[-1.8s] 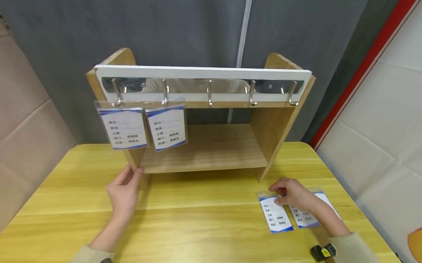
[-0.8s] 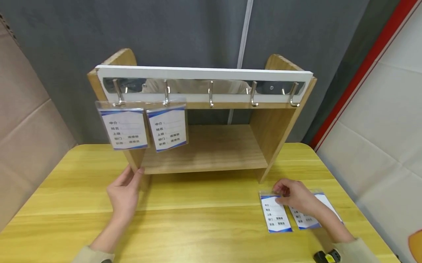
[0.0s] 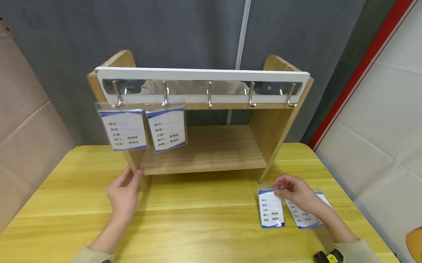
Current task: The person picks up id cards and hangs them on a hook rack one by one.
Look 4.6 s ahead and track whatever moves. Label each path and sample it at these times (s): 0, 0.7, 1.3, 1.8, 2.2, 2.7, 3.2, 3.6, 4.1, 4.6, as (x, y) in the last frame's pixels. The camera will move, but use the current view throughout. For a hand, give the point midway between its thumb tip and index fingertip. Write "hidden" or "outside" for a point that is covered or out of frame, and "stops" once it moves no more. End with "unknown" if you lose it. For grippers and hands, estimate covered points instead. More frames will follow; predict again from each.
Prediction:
white and blue ID card in clear sleeve: (271, 207) (258, 200) (245, 183) (235, 174) (226, 164) (218, 150) (212, 140) (208, 133) stops
right hand: (275, 190) (262, 182) (253, 165) (244, 157) (236, 147) (230, 130) (224, 118) (222, 113) (219, 110) (219, 109)

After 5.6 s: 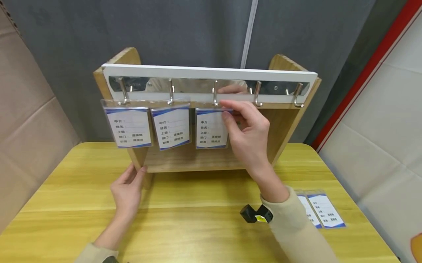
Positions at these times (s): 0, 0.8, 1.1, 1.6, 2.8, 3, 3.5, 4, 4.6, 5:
right hand: (222, 107) (228, 114) (239, 127) (252, 151) (287, 168) (290, 172) (297, 177) (302, 182) (299, 193) (299, 194)

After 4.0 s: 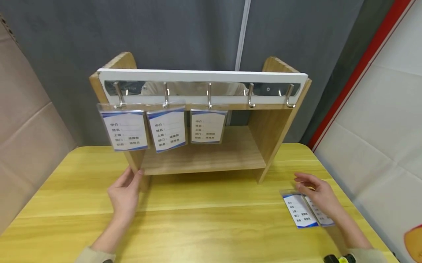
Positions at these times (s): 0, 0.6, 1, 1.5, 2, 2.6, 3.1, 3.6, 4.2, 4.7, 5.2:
white and blue ID card in clear sleeve: (299, 209) (299, 209) (299, 209) (299, 209) (299, 209) (299, 209) (299, 208) (300, 209) (300, 208) (297, 205) (293, 201)
right hand: (297, 181) (295, 192) (295, 193) (296, 195) (296, 194) (295, 194) (295, 196) (295, 196) (299, 194) (299, 190) (300, 186)

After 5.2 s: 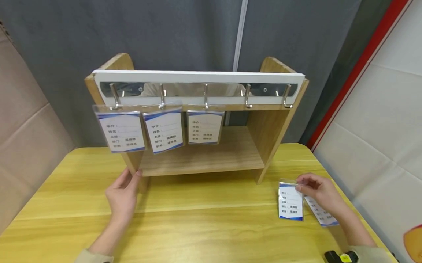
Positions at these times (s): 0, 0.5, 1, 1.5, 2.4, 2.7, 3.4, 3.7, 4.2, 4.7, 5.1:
white and blue ID card in clear sleeve: (291, 202) (285, 197) (281, 193) (273, 185) (261, 164) (258, 155) (251, 142) (250, 137) (246, 132) stops
right hand: (298, 186) (294, 184) (290, 181) (286, 172) (276, 149) (274, 138) (268, 126) (265, 120) (261, 113) (259, 109) (259, 108)

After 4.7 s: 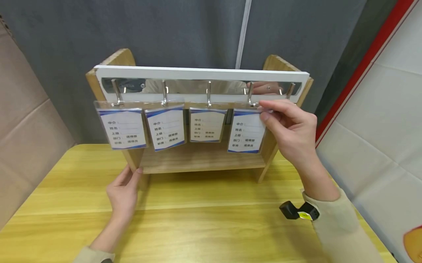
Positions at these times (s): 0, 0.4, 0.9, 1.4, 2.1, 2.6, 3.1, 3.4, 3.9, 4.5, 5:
right hand: (263, 107) (263, 107) (261, 106) (259, 106) (258, 106) (263, 109) (275, 121) (282, 126) (290, 132) (310, 139) (315, 154)

